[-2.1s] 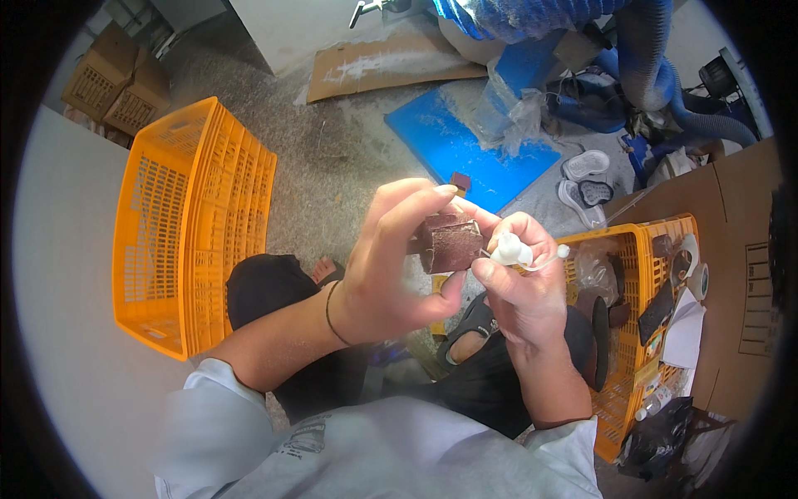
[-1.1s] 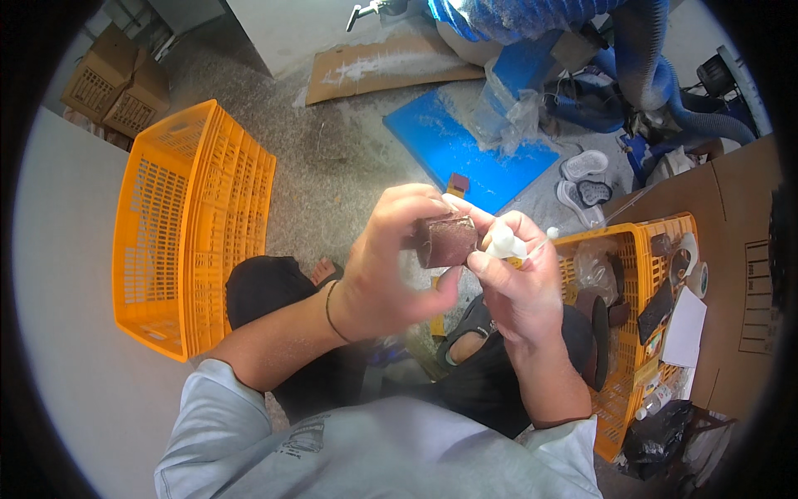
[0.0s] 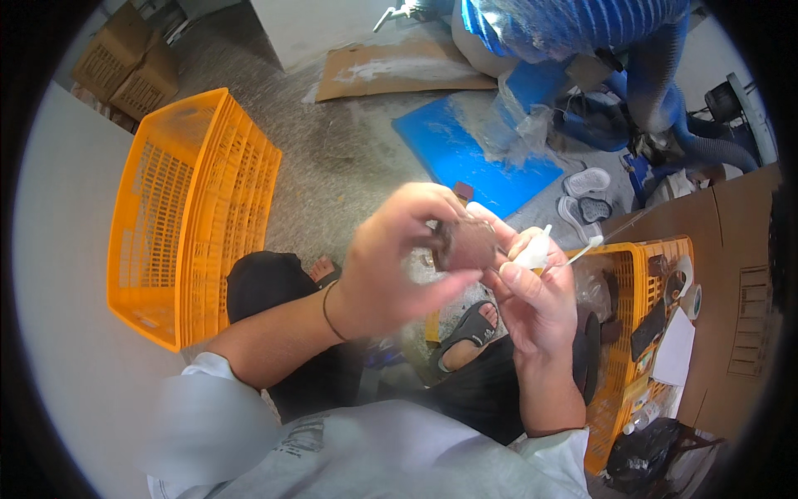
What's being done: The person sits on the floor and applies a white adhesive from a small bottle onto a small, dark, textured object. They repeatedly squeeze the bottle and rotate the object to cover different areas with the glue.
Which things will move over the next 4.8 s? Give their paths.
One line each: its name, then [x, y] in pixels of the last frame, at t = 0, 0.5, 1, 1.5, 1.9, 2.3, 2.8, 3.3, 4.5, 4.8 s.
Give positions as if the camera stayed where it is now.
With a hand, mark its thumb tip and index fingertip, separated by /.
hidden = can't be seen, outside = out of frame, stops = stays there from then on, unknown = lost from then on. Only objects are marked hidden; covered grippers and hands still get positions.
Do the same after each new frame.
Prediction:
brown sandpaper-wrapped metal sanding drum: [465, 246] [474, 230] [469, 235] [465, 231] [465, 229] [466, 230] [472, 238] stops
left hand: [467, 283]/[455, 211] [456, 229]/[472, 200] [461, 246]/[467, 200] [460, 248]/[464, 197] [458, 243]/[466, 199] [457, 244]/[466, 200] [464, 252]/[471, 205] stops
right hand: [506, 265]/[513, 246] [521, 273]/[535, 246] [536, 269]/[551, 236] [532, 271]/[548, 236] [531, 270]/[545, 235] [537, 269]/[553, 233] [534, 267]/[548, 234] stops

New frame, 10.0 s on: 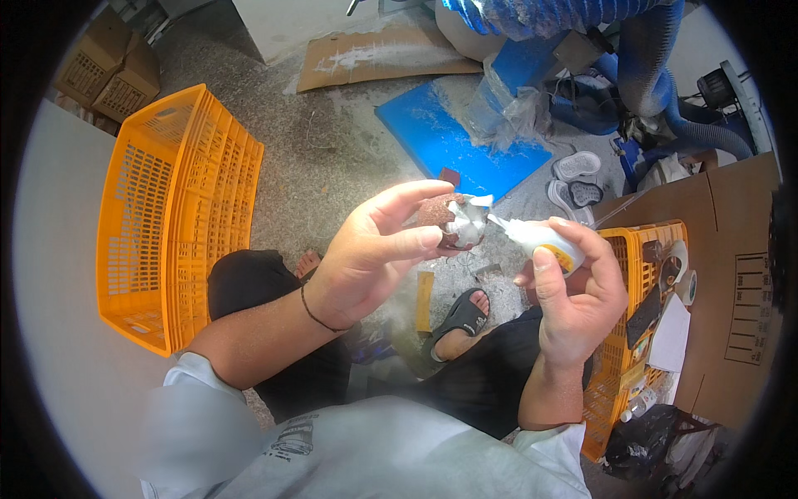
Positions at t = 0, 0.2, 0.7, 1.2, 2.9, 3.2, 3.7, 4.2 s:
small white glue bottle with yellow label and tethered cap: [545, 245] [540, 245] [541, 246] [542, 248] [530, 258] [538, 253] stops
right hand: [538, 255]/[551, 219] [536, 253]/[550, 216] [535, 254]/[549, 218] [536, 258]/[550, 221] [521, 271]/[538, 234] [532, 265]/[547, 229] stops

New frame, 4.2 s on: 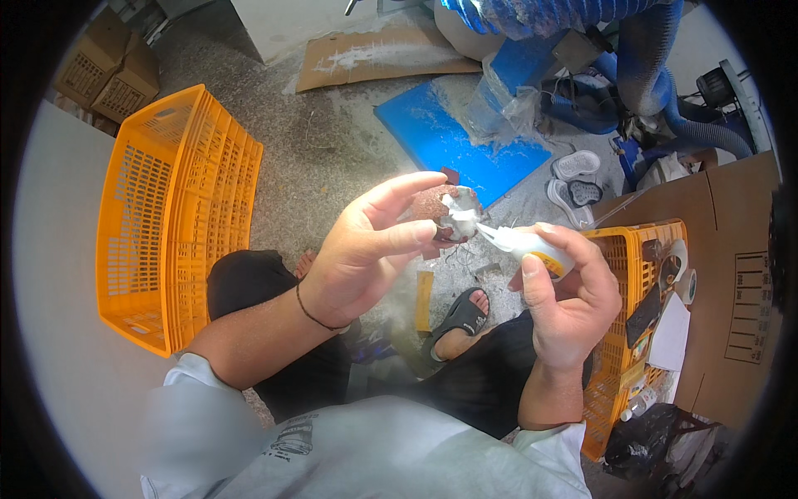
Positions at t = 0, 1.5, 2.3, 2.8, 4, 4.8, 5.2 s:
brown sandpaper-wrapped metal sanding drum: [448, 213] [439, 200] [427, 158] hidden hidden hidden hidden
small white glue bottle with yellow label and tethered cap: [534, 249] [562, 233] [574, 221] [561, 200] [571, 203] [570, 208] [584, 222]
left hand: [430, 228]/[444, 173] [400, 181]/[448, 183] [402, 141]/[428, 140] [382, 5]/outside outside outside outside
right hand: [530, 261]/[545, 225] [583, 244]/[568, 199] [589, 230]/[583, 192] [582, 211]/[563, 172] [598, 208]/[569, 164] [597, 212]/[569, 167] [608, 220]/[583, 185]

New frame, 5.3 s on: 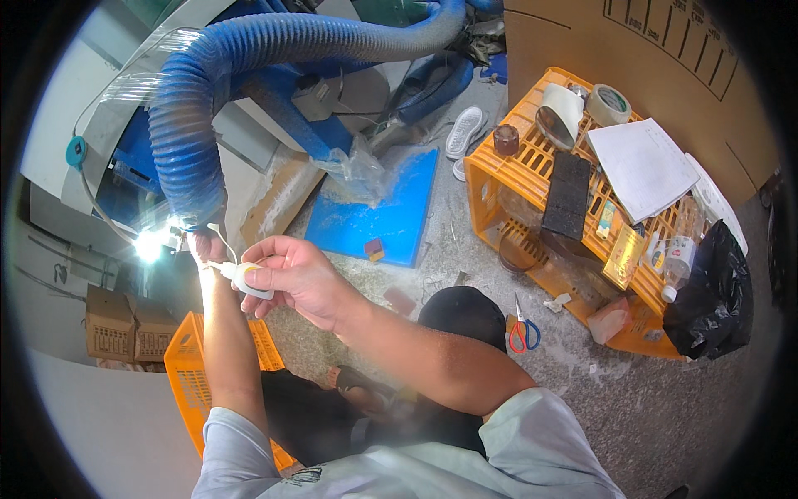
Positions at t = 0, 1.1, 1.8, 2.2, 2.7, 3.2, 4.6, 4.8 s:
brown sandpaper-wrapped metal sanding drum: hidden hidden hidden [219, 230] [280, 324] [295, 335] [326, 308] hidden
small white glue bottle with yellow label and tethered cap: [249, 279] [256, 280] [256, 280] [261, 278] [303, 260] [297, 263] [282, 271] [295, 259]
left hand: [186, 214]/[191, 196] [192, 206]/[199, 187] [195, 212]/[199, 196] [206, 240]/[206, 228] [262, 335]/[283, 301] [273, 335]/[311, 318] [307, 296]/[318, 273] [348, 256]/[353, 227]
right hand: [247, 269]/[244, 260] [257, 272]/[253, 258] [258, 273]/[252, 258] [262, 271]/[258, 256] [310, 253]/[291, 236] [294, 258]/[287, 242] [282, 264]/[279, 251] [298, 250]/[291, 236]

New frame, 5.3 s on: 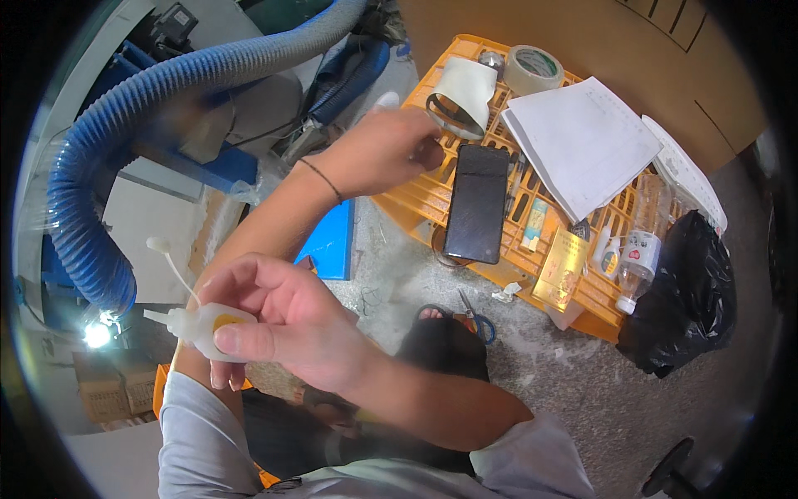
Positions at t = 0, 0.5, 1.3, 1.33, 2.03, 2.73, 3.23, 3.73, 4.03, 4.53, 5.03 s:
small white glue bottle with yellow label and tethered cap: [211, 331] [234, 321] [246, 285] [243, 289] [226, 341] [227, 343] [232, 339] [233, 327] [251, 327] [533, 177] [543, 168]
left hand: [419, 166]/[431, 144] [426, 168]/[433, 161] [241, 303]/[237, 268] [240, 308]/[237, 273] [239, 337]/[222, 325] [242, 340]/[224, 329] [246, 339]/[232, 326] [247, 324]/[238, 308] [267, 327]/[258, 304] [290, 321]/[281, 299] [288, 327]/[278, 305]
right hand: [219, 334]/[201, 297] [240, 322]/[216, 285] [244, 308]/[241, 273] [244, 309]/[241, 276] [232, 318]/[229, 310] [228, 328]/[220, 326] [233, 328]/[225, 328] [228, 323]/[226, 320] [241, 322]/[242, 318] [554, 147]/[564, 149] [573, 148]/[580, 151]

